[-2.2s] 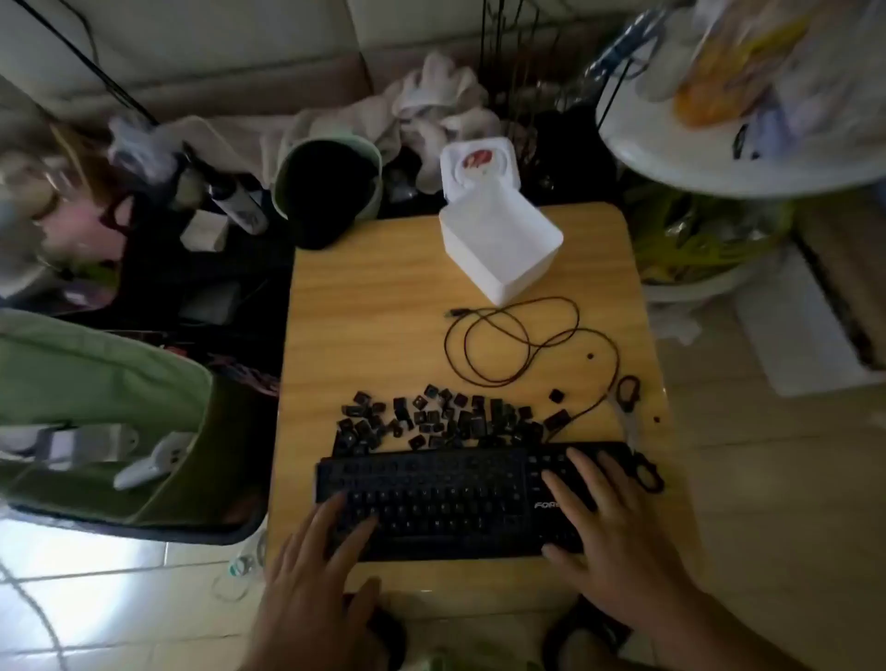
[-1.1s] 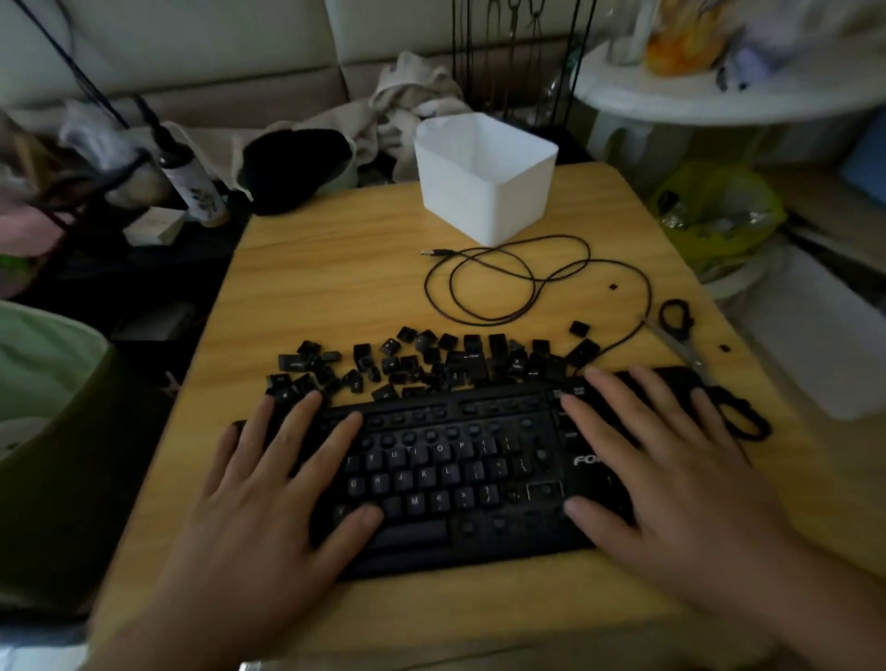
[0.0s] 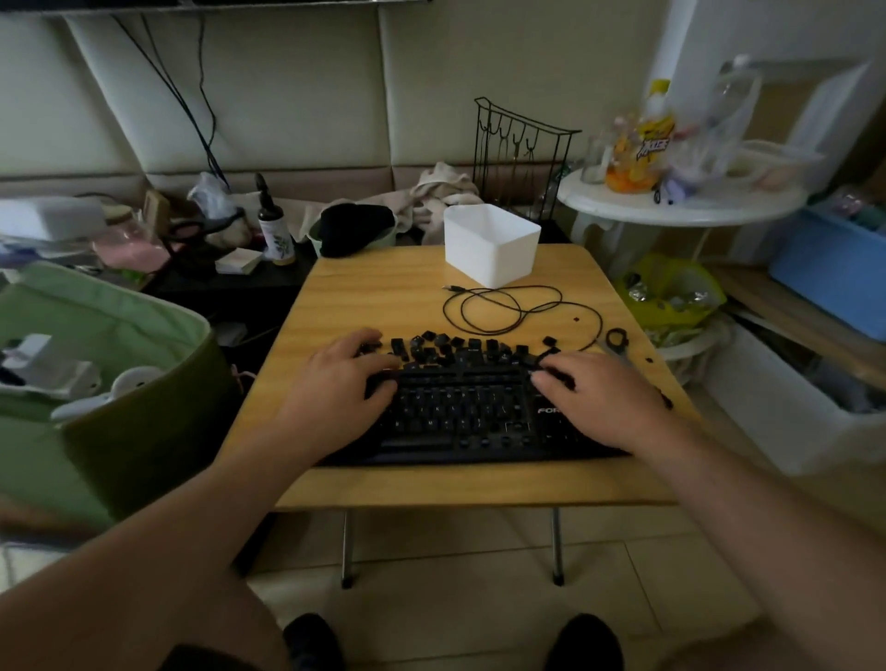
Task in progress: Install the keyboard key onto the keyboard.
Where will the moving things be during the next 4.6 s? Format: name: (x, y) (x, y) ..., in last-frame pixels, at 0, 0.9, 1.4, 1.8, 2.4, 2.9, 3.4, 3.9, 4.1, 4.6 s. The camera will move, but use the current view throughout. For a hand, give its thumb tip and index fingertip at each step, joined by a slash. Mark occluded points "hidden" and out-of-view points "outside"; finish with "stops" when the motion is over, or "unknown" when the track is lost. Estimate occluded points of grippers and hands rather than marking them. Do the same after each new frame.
wide black keycap: hidden (470, 343) (469, 332) (482, 348) (517, 332) (546, 336) (518, 366) (498, 388) (502, 396) (506, 400)
left hand: (397, 380)/(399, 360) (487, 349)/(469, 337) (463, 332)/(470, 325) (467, 347)/(474, 341) (467, 336)/(475, 330) (466, 346)/(473, 333) (469, 364)/(479, 347) (484, 383)/(495, 369) (493, 395)/(502, 384) (493, 398)/(502, 390)
right hand: (535, 369)/(538, 361) (549, 348)/(543, 334) (532, 345)/(525, 329) (489, 371)/(486, 324) (511, 357)/(512, 320) (552, 350)/(526, 327) (515, 408)/(500, 369) (513, 415)/(494, 380) (511, 413)/(495, 385) (508, 414)/(498, 390)

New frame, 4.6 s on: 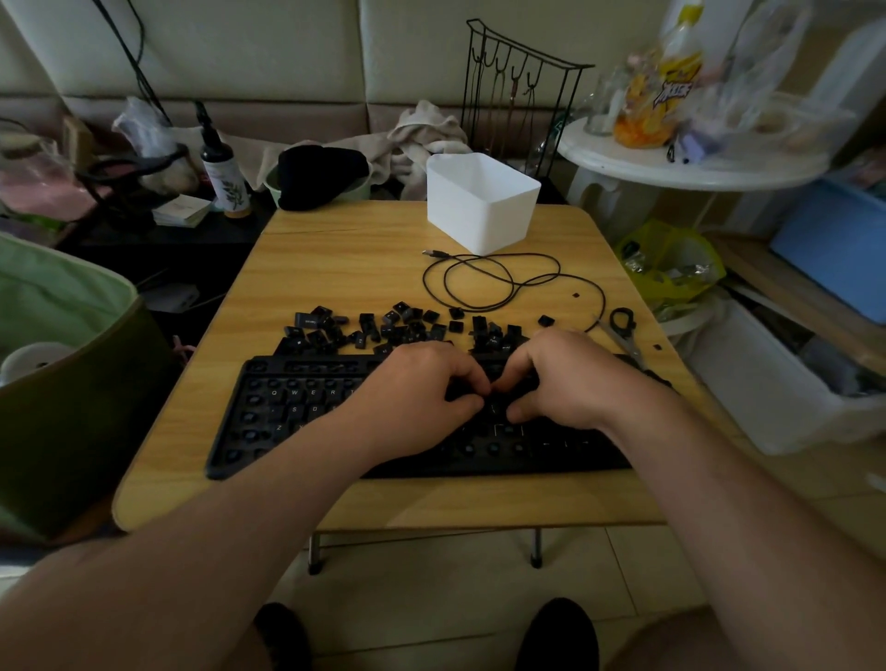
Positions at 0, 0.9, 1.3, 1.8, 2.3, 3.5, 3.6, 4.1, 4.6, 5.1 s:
small black keycap: hidden hidden (436, 325) (469, 330) (470, 363) (440, 441) (441, 441) (440, 441) (442, 433) hidden
left hand: (481, 395)/(491, 385) (387, 335)/(378, 344) (430, 307)/(436, 319) (454, 343)/(467, 330) (451, 358)/(468, 357) (437, 441)/(429, 430) (440, 441)/(432, 433) (443, 430)/(425, 429) (444, 426)/(430, 424) (468, 415)/(444, 415)
right hand: (498, 413)/(487, 384) (502, 363)/(502, 367) (479, 342)/(471, 305) (468, 346)/(462, 314) (468, 374)/(461, 340) (431, 452)/(439, 434) (432, 448)/(440, 438) (430, 446)/(442, 451) (448, 428)/(448, 432) (502, 352)/(499, 354)

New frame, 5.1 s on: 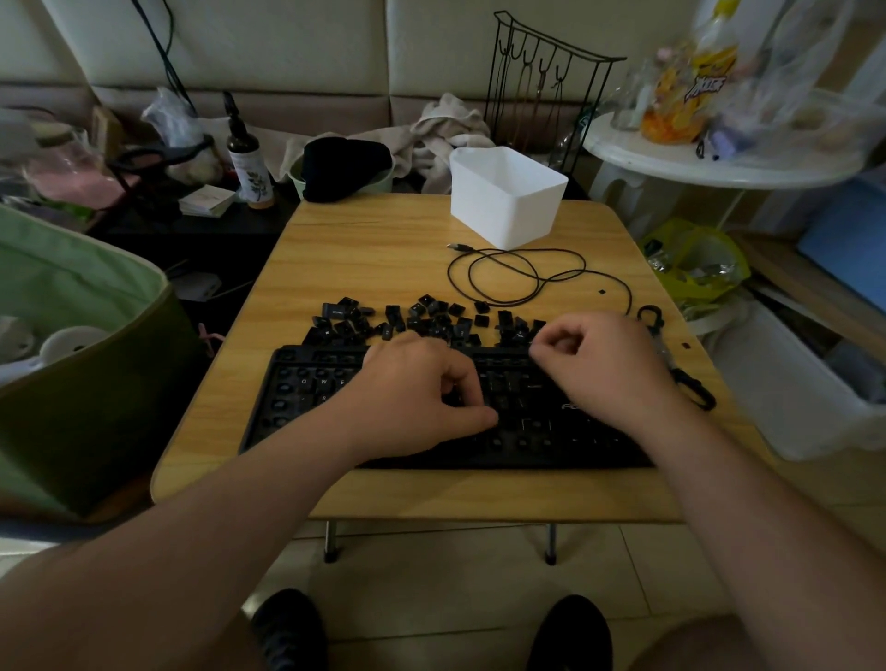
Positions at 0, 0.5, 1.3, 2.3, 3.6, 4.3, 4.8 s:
long black keycap: (538, 330) (535, 327) (522, 327) (521, 313) (706, 383) (683, 395) (682, 396)
left hand: (500, 409)/(474, 409) (504, 346)/(494, 350) (479, 339)/(490, 330) (508, 322)/(513, 295) (617, 395)/(637, 386) (637, 428)/(646, 418) (635, 430)/(646, 426)
right hand: (532, 347)/(529, 349) (527, 331)/(533, 309) (520, 329)/(525, 335) (538, 290)/(510, 304) (706, 407)/(699, 375) (677, 415)/(655, 378) (674, 414)/(655, 383)

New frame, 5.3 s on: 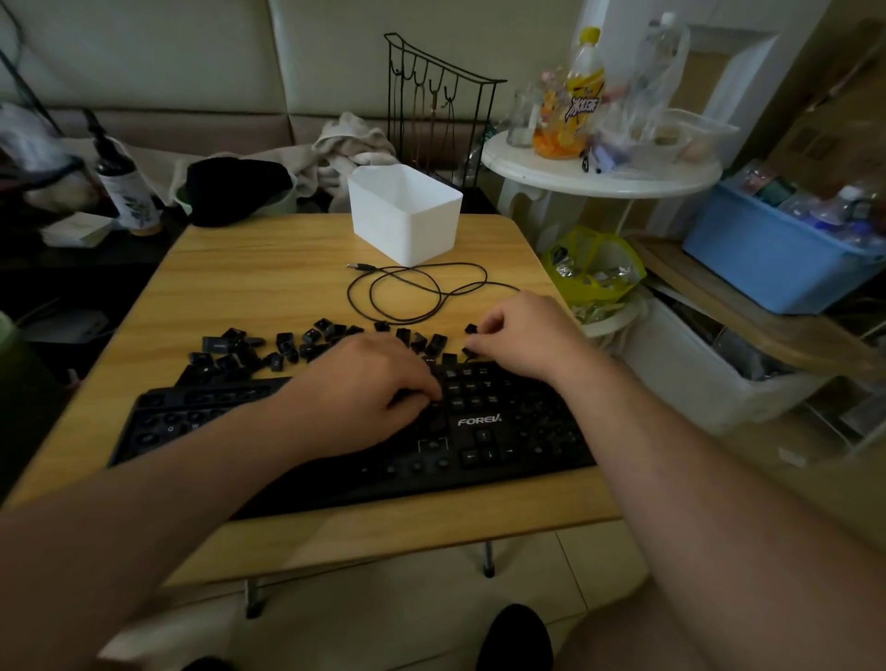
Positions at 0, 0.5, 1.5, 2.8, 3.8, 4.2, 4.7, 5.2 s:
long black keycap: (471, 351) (465, 349) (414, 301) (486, 393) (582, 431) (581, 436) (582, 440) (585, 442)
left hand: (427, 396)/(445, 395) (406, 376)/(424, 370) (417, 327)/(410, 298) (478, 395)/(472, 347) (511, 487)/(526, 447) (514, 488)/(528, 445) (514, 490)/(529, 445) (508, 483)/(525, 445)
right hand: (468, 338)/(477, 344) (460, 344)/(459, 333) (427, 314)/(421, 293) (485, 422)/(482, 385) (584, 453)/(563, 411) (582, 452)/(567, 416) (584, 454)/(584, 441) (575, 428)/(606, 427)

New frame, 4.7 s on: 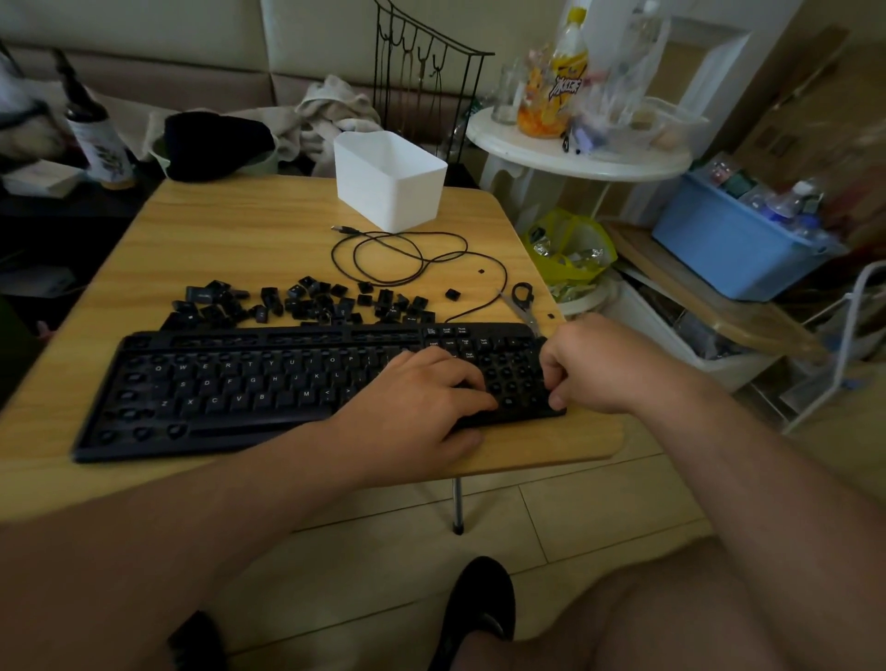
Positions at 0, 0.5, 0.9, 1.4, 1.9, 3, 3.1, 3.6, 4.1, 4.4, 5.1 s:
small square black keycap: (453, 295) (453, 295) (453, 295) (410, 271) (372, 259) (383, 290) (395, 289) (431, 291) (514, 324) (509, 346) (503, 353)
left hand: (487, 430)/(502, 394) (482, 424)/(499, 393) (410, 336)/(423, 317) (370, 305)/(386, 280) (364, 272)/(372, 242) (395, 310)/(382, 274) (400, 312)/(389, 272) (418, 297)/(418, 298) (449, 385)/(460, 360) (454, 393)/(464, 368) (456, 397)/(466, 369)
right hand: (551, 405)/(551, 392) (544, 381)/(571, 380) (475, 284)/(470, 282) (411, 280)/(404, 269) (383, 259)/(377, 258) (394, 292)/(385, 279) (401, 295)/(392, 276) (430, 302)/(420, 280) (514, 329)/(508, 318) (507, 354)/(500, 339) (502, 352)/(504, 358)

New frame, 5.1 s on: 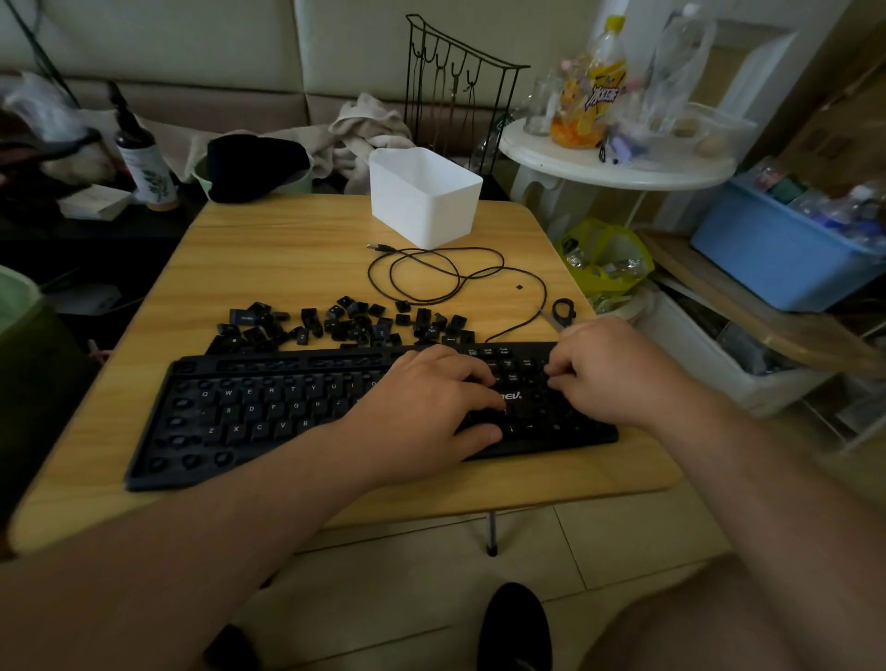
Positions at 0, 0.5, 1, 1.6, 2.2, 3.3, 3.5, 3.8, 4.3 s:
wide black keycap: (467, 338) (467, 338) (467, 338) (459, 332) (436, 279) (427, 295) (450, 318) (558, 385) (566, 423)
left hand: (502, 425)/(511, 394) (502, 424)/(511, 394) (483, 399)/(490, 378) (412, 336)/(420, 321) (428, 295)/(437, 319) (419, 306)/(417, 284) (444, 329)/(444, 308) (497, 427)/(517, 379) (542, 468)/(554, 414)
right hand: (547, 375)/(548, 381) (562, 350)/(555, 354) (511, 325)/(513, 329) (459, 330)/(471, 334) (446, 284)/(439, 267) (445, 307)/(439, 280) (464, 329)/(458, 312) (566, 397)/(555, 378) (564, 432)/(555, 409)

